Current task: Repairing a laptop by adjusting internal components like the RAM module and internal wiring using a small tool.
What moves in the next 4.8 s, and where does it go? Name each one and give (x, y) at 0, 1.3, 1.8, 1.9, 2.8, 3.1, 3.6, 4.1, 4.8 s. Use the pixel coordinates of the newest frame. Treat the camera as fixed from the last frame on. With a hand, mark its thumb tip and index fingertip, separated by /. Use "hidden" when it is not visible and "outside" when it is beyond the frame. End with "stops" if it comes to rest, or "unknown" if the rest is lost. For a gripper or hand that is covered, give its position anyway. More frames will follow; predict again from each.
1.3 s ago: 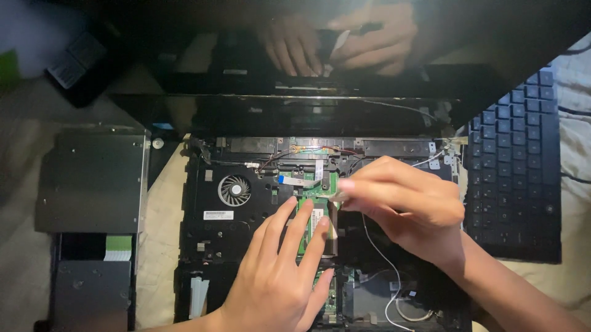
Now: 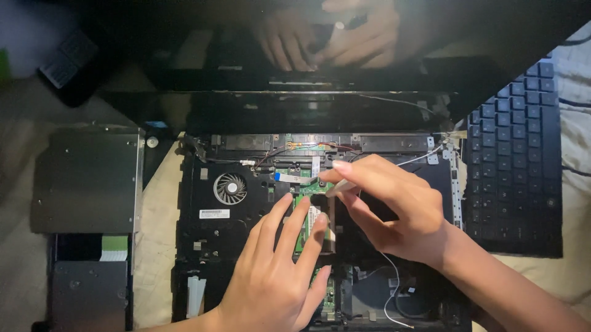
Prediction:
small white-handled tool: (342, 186) (363, 163) (355, 169) (353, 171) (348, 174) (347, 173) (345, 173) stops
green RAM module with white label: (315, 219) (315, 219) (312, 227) (312, 228) (309, 226) (309, 225) (306, 224) stops
left hand: (329, 267)/(323, 220) (302, 240)/(308, 194) (299, 254)/(321, 200) (301, 252)/(322, 204) (300, 258)/(308, 195) (301, 256)/(307, 192) (299, 258)/(304, 194) (299, 255)/(296, 211) (300, 248)/(289, 202)
right hand: (347, 195)/(341, 168) (354, 162)/(359, 130) (342, 173)/(348, 143) (341, 173)/(347, 143) (336, 176)/(342, 146) (336, 176)/(340, 146) (333, 176)/(337, 146) stops

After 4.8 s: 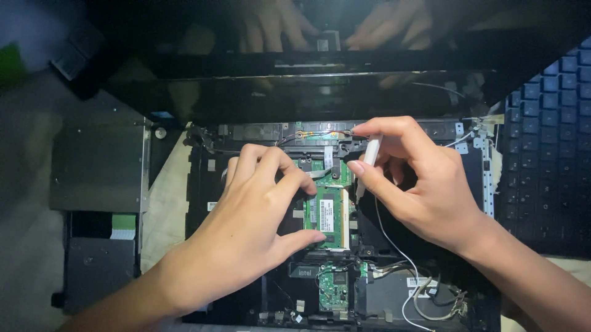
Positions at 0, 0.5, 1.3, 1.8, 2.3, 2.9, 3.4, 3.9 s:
small white-handled tool: (368, 163) (367, 164) (368, 166) (365, 166) (366, 167) (365, 166) (362, 185) (342, 220)
left hand: (322, 243)/(310, 195) (316, 252)/(322, 192) (329, 234)/(306, 210) (327, 238)/(306, 220) (307, 255)/(310, 211) (292, 255)/(310, 211) stops
right hand: (355, 168)/(359, 135) (354, 170)/(357, 136) (354, 171)/(358, 137) (353, 173)/(357, 136) (352, 173)/(356, 136) (352, 172)/(356, 136) (348, 202)/(354, 159) (331, 241)/(334, 209)

